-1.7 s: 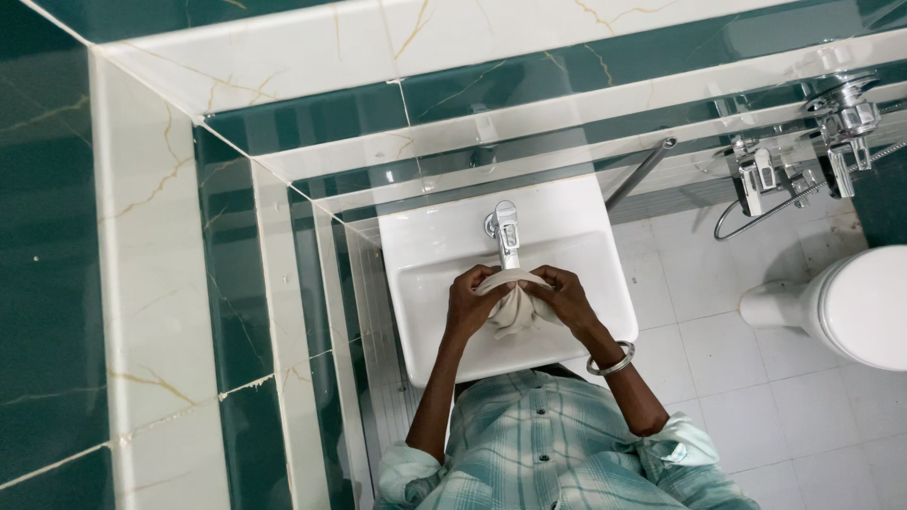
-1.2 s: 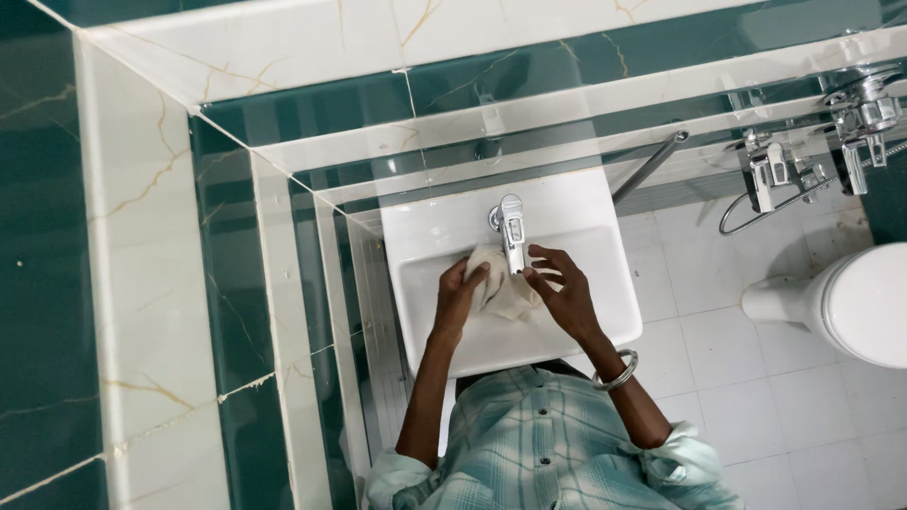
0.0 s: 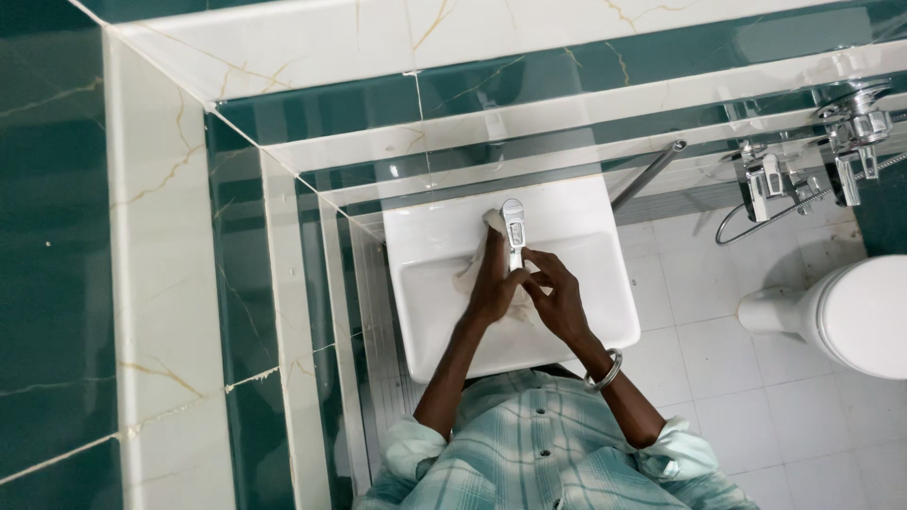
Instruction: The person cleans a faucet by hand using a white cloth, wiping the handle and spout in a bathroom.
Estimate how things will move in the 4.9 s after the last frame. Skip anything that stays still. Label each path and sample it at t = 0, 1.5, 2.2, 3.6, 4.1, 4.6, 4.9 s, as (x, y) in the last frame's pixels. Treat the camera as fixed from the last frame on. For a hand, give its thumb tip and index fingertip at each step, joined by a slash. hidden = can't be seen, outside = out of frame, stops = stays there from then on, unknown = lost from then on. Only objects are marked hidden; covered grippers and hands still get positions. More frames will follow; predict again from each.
white cloth: (475, 272) (511, 277) (517, 291) (521, 274) (522, 290) (518, 280) (523, 288)
left hand: (524, 273)/(497, 223) (515, 289)/(510, 260) (519, 284)/(502, 247) (506, 235)/(492, 247) (512, 269)/(504, 271) (508, 253)/(490, 240) (513, 271)/(506, 257)
right hand: (523, 281)/(523, 247) (520, 249)/(524, 222) (518, 291)/(518, 265) (520, 232)/(525, 233) (524, 267)/(528, 267) (523, 252)/(527, 251) (526, 271)/(530, 269)

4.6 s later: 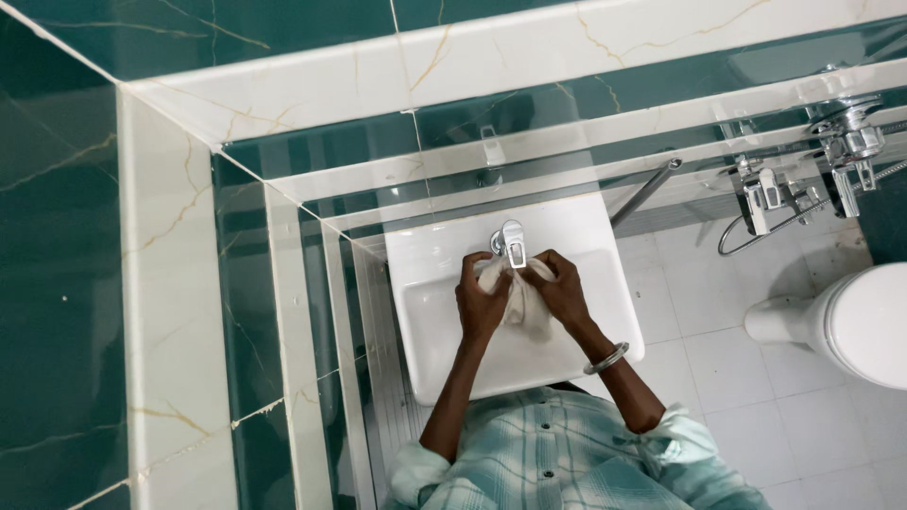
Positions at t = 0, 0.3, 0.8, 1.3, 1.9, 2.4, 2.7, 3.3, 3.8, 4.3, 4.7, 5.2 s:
white cloth: (520, 297) (525, 306) (524, 296) (523, 297) (523, 308) (521, 296) (521, 321) (520, 274) (518, 273) (514, 274) (518, 270) (523, 296)
left hand: (510, 272)/(492, 259) (515, 290)/(507, 276) (509, 266)/(498, 266) (510, 265)/(499, 264) (514, 283)/(504, 286) (509, 265)/(499, 268) (515, 298)/(503, 296) (508, 235)/(503, 220) (502, 209)/(498, 211) (499, 214)/(497, 218) (501, 226)/(497, 232) (516, 280)/(508, 253)
right hand: (524, 270)/(529, 268) (528, 288)/(532, 286) (521, 264)/(526, 263) (523, 263)/(528, 263) (527, 284)/(531, 284) (524, 265)/(528, 264) (526, 301)/(532, 300) (516, 237)/(510, 219) (520, 212)/(517, 219) (519, 223)/(512, 222) (508, 229)/(510, 215) (523, 277)/(523, 256)

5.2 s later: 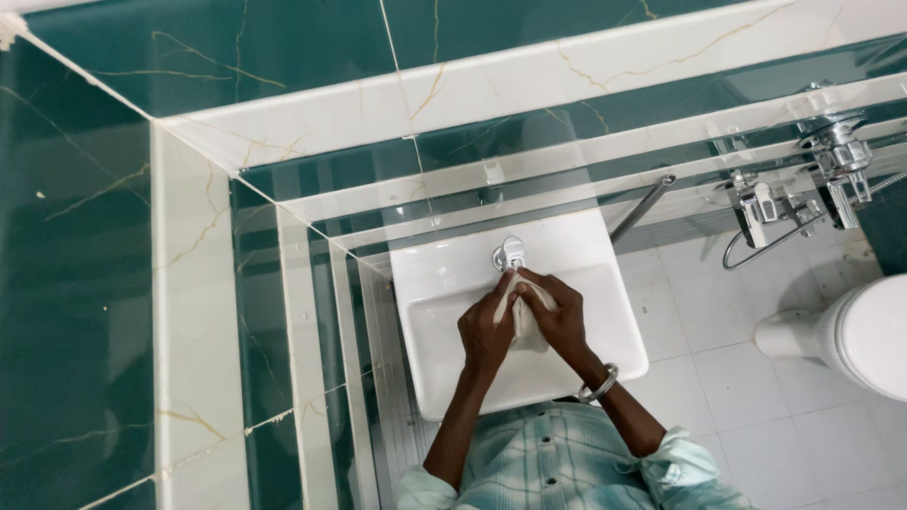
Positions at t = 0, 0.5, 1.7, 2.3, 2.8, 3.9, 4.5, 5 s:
white cloth: (523, 309) (526, 320) (528, 296) (526, 285) (521, 279) (519, 284) (521, 301) (519, 324)
left hand: (516, 294)/(507, 268) (517, 299)/(506, 296) (523, 270)/(505, 238) (518, 244)/(506, 230) unknown
right hand: (523, 291)/(522, 270) (530, 297)/(530, 287) (524, 265)/(525, 235) (524, 247)/(520, 234) (522, 244)/(519, 240) (519, 239)/(522, 238) (523, 278)/(526, 248) (523, 317)/(528, 281)

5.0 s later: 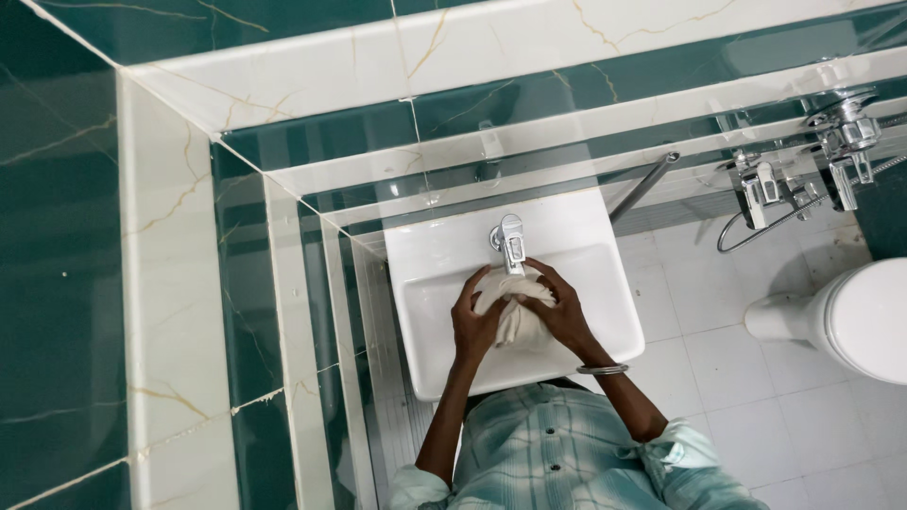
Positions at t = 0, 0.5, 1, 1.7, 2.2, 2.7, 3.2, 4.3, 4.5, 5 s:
white cloth: (516, 305) (515, 297) (515, 282) (521, 286) (514, 292) (518, 280) (518, 290) (519, 286) (520, 293) (526, 320)
left hand: (513, 297)/(489, 262) (505, 275)/(496, 275) (496, 245)/(487, 242) (508, 258)/(495, 248) (499, 272)/(493, 270) (503, 245)/(493, 245) (506, 259)/(496, 262) (506, 247)/(498, 246) (507, 259)/(500, 257) (520, 300)/(511, 292)
right hand: (520, 297)/(525, 261) (520, 276)/(528, 269) (519, 247)/(519, 243) (522, 259)/(529, 242) (513, 278)/(518, 264) (515, 248)/(523, 240) (519, 266)/(524, 257) (523, 254)/(524, 240) (525, 267)/(527, 252) (530, 309)/(531, 295)

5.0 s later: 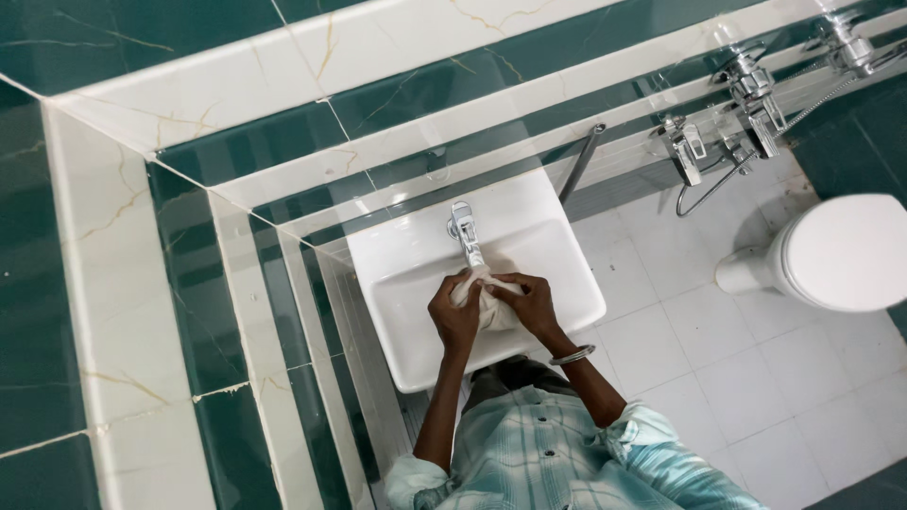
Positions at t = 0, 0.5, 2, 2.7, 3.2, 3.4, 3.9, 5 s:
white cloth: (489, 299) (539, 297) (824, 205) (723, 119) (731, 115) (728, 114) (734, 117) (745, 114)
left hand: (479, 281)/(470, 275) (531, 284)/(522, 283) (815, 187)/(791, 192) (719, 80)/(709, 99) (711, 97)/(711, 113) (725, 72)/(720, 92) (717, 86)/(718, 108) (725, 87)/(724, 113)
right hand: (492, 289)/(492, 276) (559, 287)/(552, 275) (837, 175)/(830, 179) (731, 95)/(721, 101) (743, 75)/(738, 92) (726, 107)/(715, 112) (740, 86)/(731, 105) (755, 76)/(743, 98)

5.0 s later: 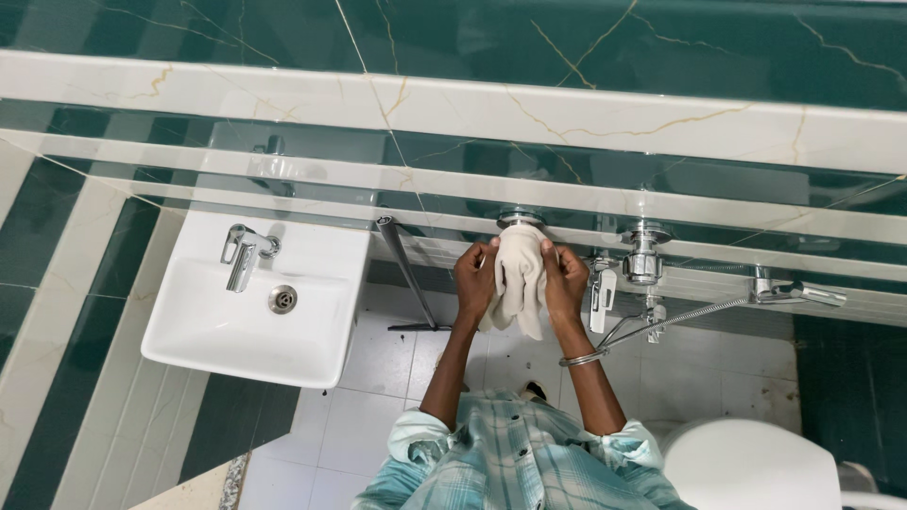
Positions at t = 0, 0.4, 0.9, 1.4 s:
left hand: (495, 240)/(497, 265) (503, 229)/(498, 249) (498, 230)/(498, 248) (501, 260)/(493, 259)
right hand: (547, 245)/(537, 260) (535, 254)/(530, 263) (539, 251)/(532, 262) (554, 246)/(559, 235)

